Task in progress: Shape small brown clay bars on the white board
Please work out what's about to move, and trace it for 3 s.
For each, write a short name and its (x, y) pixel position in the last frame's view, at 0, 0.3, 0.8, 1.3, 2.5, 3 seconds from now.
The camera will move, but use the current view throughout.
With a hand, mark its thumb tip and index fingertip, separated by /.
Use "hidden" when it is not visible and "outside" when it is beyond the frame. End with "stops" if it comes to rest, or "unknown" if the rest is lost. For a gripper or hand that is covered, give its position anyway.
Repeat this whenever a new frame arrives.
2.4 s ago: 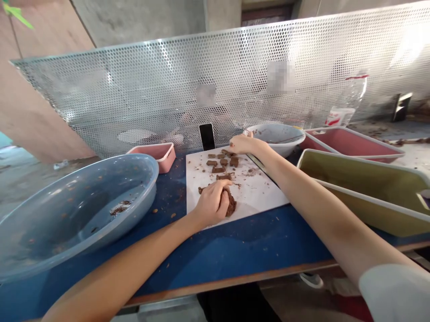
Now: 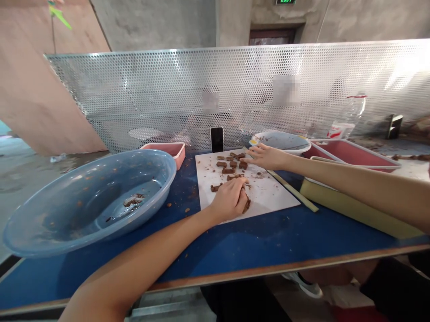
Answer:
right hand: (257, 162)/(242, 161) (256, 162)/(242, 162) (254, 162)/(243, 161) (255, 163)/(242, 162) (255, 161)/(248, 159) (246, 176)/(245, 178)

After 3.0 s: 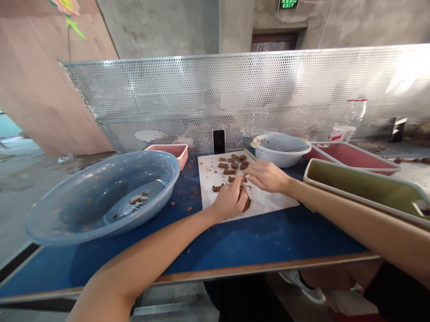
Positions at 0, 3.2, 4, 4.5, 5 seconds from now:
large reddish-brown clay lump: (246, 203) (246, 199) (246, 198) (237, 192) (229, 191)
left hand: (245, 189)/(247, 184) (245, 185)/(248, 182) (246, 185)/(248, 181) (227, 170)/(233, 173) (220, 166)/(228, 173)
right hand: (247, 177)/(246, 178) (322, 172)/(313, 175) unknown

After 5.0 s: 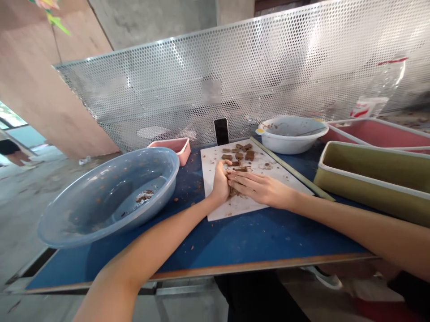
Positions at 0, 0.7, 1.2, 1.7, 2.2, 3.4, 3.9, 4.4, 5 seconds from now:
large reddish-brown clay lump: (232, 185) (240, 189) (242, 189) hidden hidden (184, 185) stops
smaller light-brown clay lump: hidden hidden (245, 203) (267, 161) (258, 162) (254, 170) (253, 170) (250, 175) (248, 186)
left hand: (222, 159)/(231, 166) (228, 162)/(236, 171) (231, 167)/(235, 176) unknown
right hand: (245, 190)/(228, 185) (253, 198)/(238, 195) (253, 200)/(239, 197) (263, 164)/(263, 152) (259, 165)/(256, 155) (254, 172)/(250, 164) (253, 173)/(250, 165) (249, 179)/(246, 169) (247, 192)/(241, 181)

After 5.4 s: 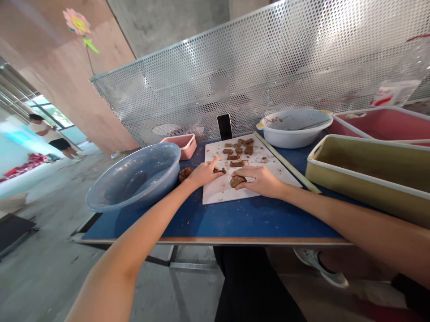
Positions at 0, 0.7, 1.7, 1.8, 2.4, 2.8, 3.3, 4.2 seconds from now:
smaller light-brown clay lump: (238, 181) (235, 202) stops
right hand: (234, 187)/(230, 178) (231, 209)/(224, 197) (224, 174)/(220, 164) (224, 174)/(220, 164) (222, 172)/(220, 163) (222, 171)/(220, 163) (221, 170)/(221, 161) (227, 165)/(227, 160)

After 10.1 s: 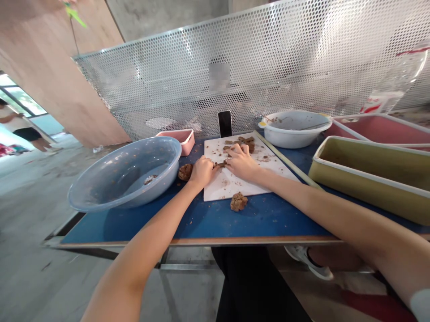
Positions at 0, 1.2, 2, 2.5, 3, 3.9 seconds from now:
smaller light-brown clay lump: (239, 201) (239, 201) (239, 204) (246, 170) (244, 169) (239, 168)
left hand: (218, 166)/(214, 170) (212, 162)/(214, 160) (236, 169)/(238, 168) (226, 162)/(231, 157) (237, 172)/(239, 167) (237, 171)/(239, 166)
right hand: (226, 164)/(227, 166) (228, 170)/(224, 168) (238, 209)/(235, 200) (240, 170)/(242, 167) (241, 171)/(239, 167) (244, 170)/(240, 161)

